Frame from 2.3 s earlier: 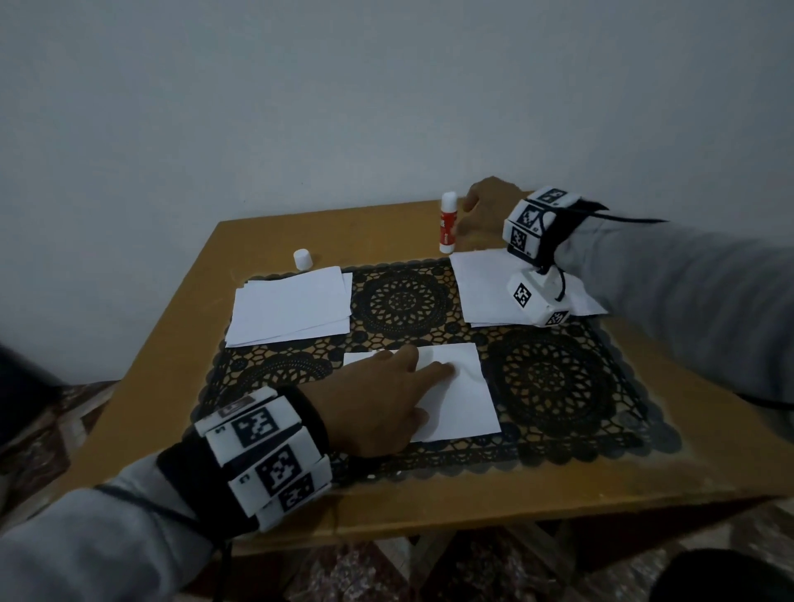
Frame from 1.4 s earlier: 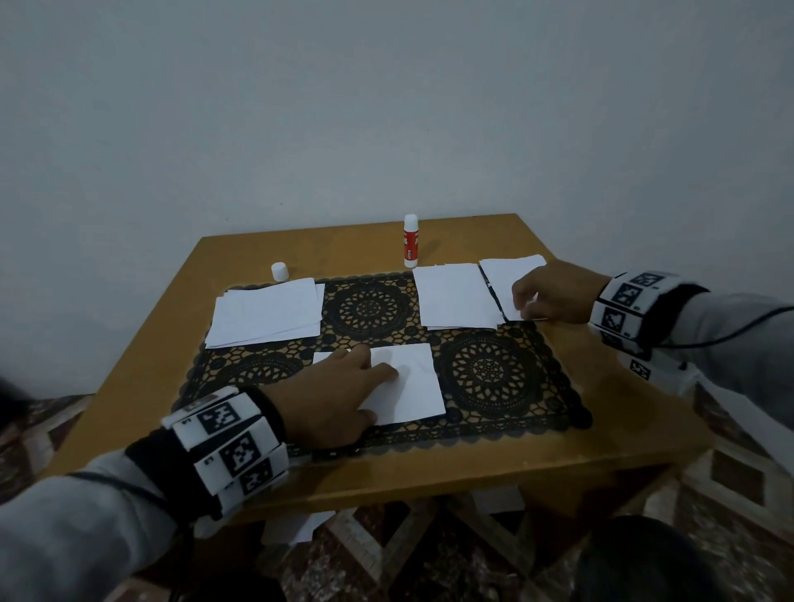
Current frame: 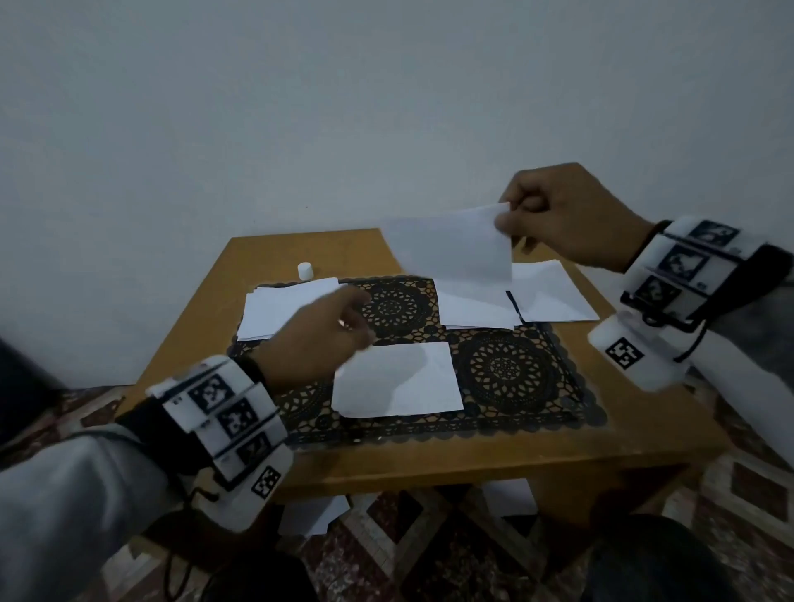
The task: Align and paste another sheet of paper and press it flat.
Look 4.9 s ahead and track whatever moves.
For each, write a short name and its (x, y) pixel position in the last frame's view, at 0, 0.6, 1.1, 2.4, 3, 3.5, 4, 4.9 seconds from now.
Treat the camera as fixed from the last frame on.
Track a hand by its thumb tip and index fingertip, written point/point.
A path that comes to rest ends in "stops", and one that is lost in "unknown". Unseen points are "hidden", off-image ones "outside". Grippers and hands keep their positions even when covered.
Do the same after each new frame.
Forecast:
white paper sheet: (452, 246) (391, 355) (396, 377) (397, 381) (397, 379) (396, 378) (387, 380) (400, 379)
left hand: (372, 326)/(372, 298) (340, 347)/(332, 363) (347, 374)/(332, 386) (367, 411)/(367, 354) (367, 410)/(367, 354) (367, 410)/(366, 353) (367, 413)/(366, 355) (395, 397)/(391, 349)
right hand: (496, 222)/(507, 226) (450, 349)/(461, 347) (447, 366)/(458, 368) (426, 426)/(432, 353) (424, 416)/(429, 348) (397, 476)/(389, 392) (384, 415)/(395, 351) (436, 417)/(434, 350)

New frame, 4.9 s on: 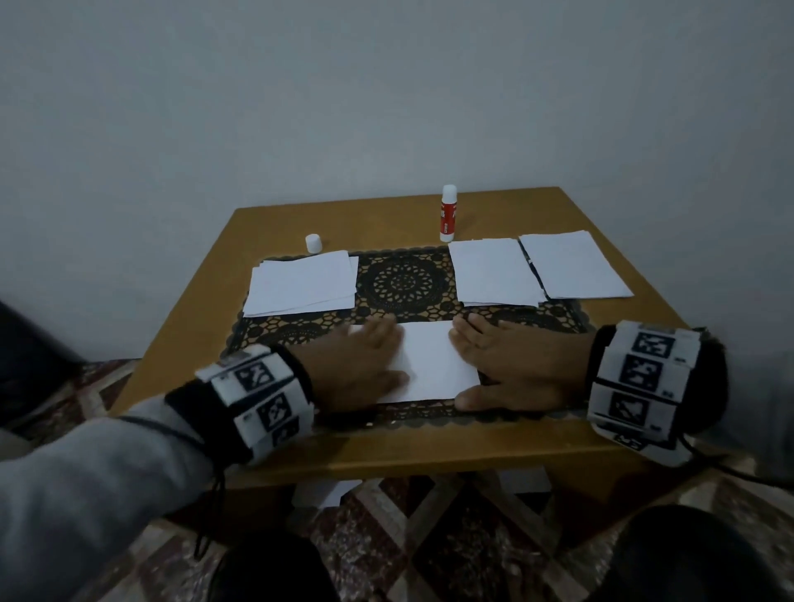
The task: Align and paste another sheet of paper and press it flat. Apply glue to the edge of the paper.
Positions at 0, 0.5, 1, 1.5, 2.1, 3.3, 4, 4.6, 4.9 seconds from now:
white paper sheet: (416, 361) (410, 358) (409, 362) (413, 361) (407, 363) (309, 281) (310, 284) (300, 283) (300, 283)
left hand: (409, 378)/(404, 327) (429, 455)/(425, 374) (375, 444)/(366, 361) (401, 383)/(391, 326) (391, 358)/(375, 326) (278, 302)/(269, 281) (302, 309)/(286, 271) (505, 306)/(501, 274) (498, 283)/(496, 286)
right hand: (453, 400)/(451, 328) (455, 402)/(451, 329) (457, 401)/(450, 330) (456, 401)/(450, 329) (460, 375)/(457, 337) (343, 268)/(349, 272) (460, 241)/(459, 254) (537, 250)/(542, 263) (541, 247)/(546, 259)

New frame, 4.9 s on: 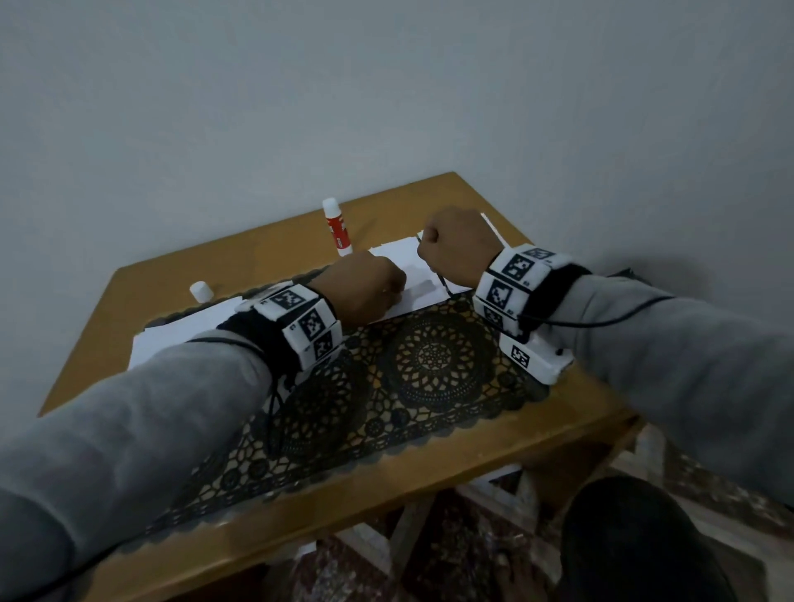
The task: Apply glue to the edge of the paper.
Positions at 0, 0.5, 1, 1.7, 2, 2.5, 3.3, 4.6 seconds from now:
red and white glue stick: (337, 227) (337, 227) (337, 227) (302, 252) (257, 313) (251, 351) (352, 298) (386, 345)
white paper sheet: (404, 276) (364, 328) (296, 400) (293, 403) (293, 403) (293, 403) (293, 403) (291, 416)
left hand: (396, 292)/(397, 294) (292, 352)/(312, 350) (215, 421)/(254, 411) (235, 437)/(266, 398) (257, 460)/(269, 394) (265, 454)/(271, 394) (295, 429)/(323, 359) (303, 412)/(292, 368)
right hand: (429, 244)/(435, 256) (435, 250)/(443, 261) (381, 229)/(387, 227) (286, 261)/(301, 263) (229, 324)/(250, 318) (234, 359)/(251, 361) (330, 298)/(351, 304) (360, 331)/(378, 353)

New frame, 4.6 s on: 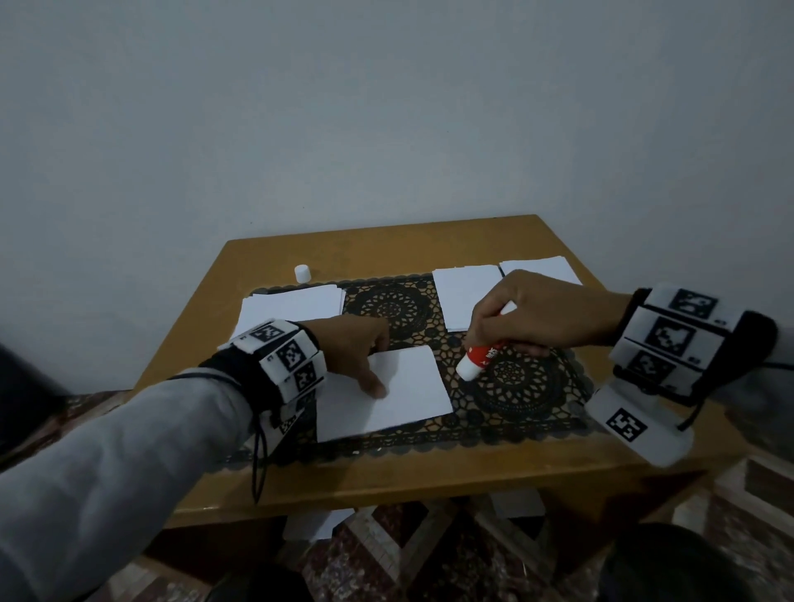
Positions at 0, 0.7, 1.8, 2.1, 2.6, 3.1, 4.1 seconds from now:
red and white glue stick: (485, 348) (453, 317) (436, 387) (452, 378) (449, 322) (433, 323) (476, 282)
white paper sheet: (381, 392) (392, 378) (388, 383) (378, 397) (383, 379) stops
left hand: (387, 392)/(381, 353) (370, 369)/(374, 344) (381, 347)/(386, 337) (354, 356)/(384, 353) (350, 385)/(372, 365) (355, 386)/(370, 355) (381, 390)/(409, 364)
right hand: (467, 331)/(477, 353) (433, 309)/(440, 321) (418, 388)/(425, 401) (436, 373)/(446, 386) (434, 317)/(441, 332) (421, 327)/(425, 337) (468, 293)/(480, 300)

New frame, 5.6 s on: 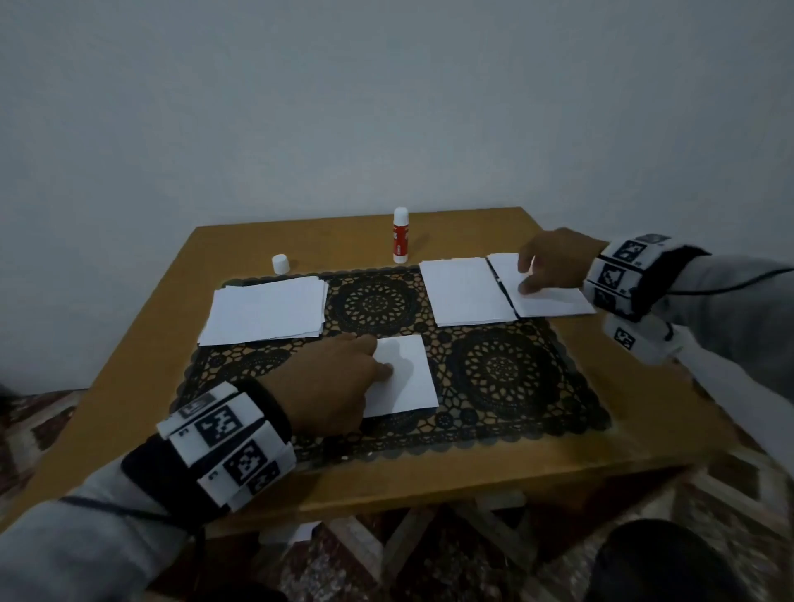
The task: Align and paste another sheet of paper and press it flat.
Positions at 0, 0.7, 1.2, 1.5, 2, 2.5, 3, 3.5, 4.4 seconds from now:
white paper sheet: (542, 285) (551, 280) (561, 284) (515, 243) (373, 379) (358, 383) (364, 394) stops
left hand: (367, 385)/(404, 355) (366, 385)/(405, 354) (364, 391)/(401, 358) (360, 354)/(377, 334) (308, 333)/(294, 353) (306, 358)/(294, 377) (310, 373)/(291, 386) (315, 378)/(297, 375) (331, 409)/(350, 350)
right hand: (518, 291)/(524, 272) (530, 302)/(523, 300) (553, 272)/(566, 268) (513, 216)/(530, 215) (423, 336)/(440, 338) (410, 352)/(431, 358) (412, 358)/(434, 362) (412, 368)/(436, 363) (405, 430)/(407, 353)

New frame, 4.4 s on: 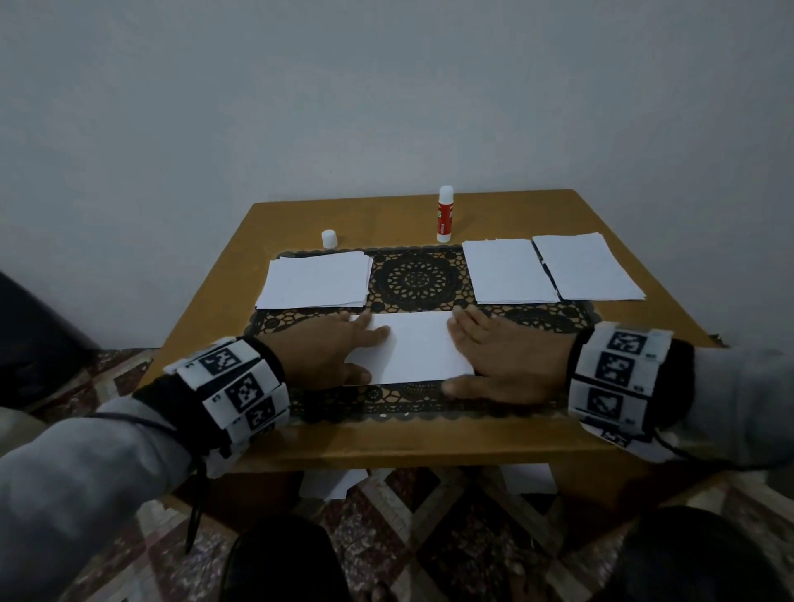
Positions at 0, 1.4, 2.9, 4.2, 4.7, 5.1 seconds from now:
left hand: (372, 372)/(392, 320) (415, 394)/(420, 346) (426, 368)/(407, 315) (407, 352)/(407, 313) (387, 356)/(367, 311) (385, 357)/(367, 320)
right hand: (440, 394)/(446, 325) (436, 363)/(421, 319) (434, 361)/(425, 315) (438, 357)/(449, 321) (434, 355)/(444, 314) (434, 353)/(440, 312)

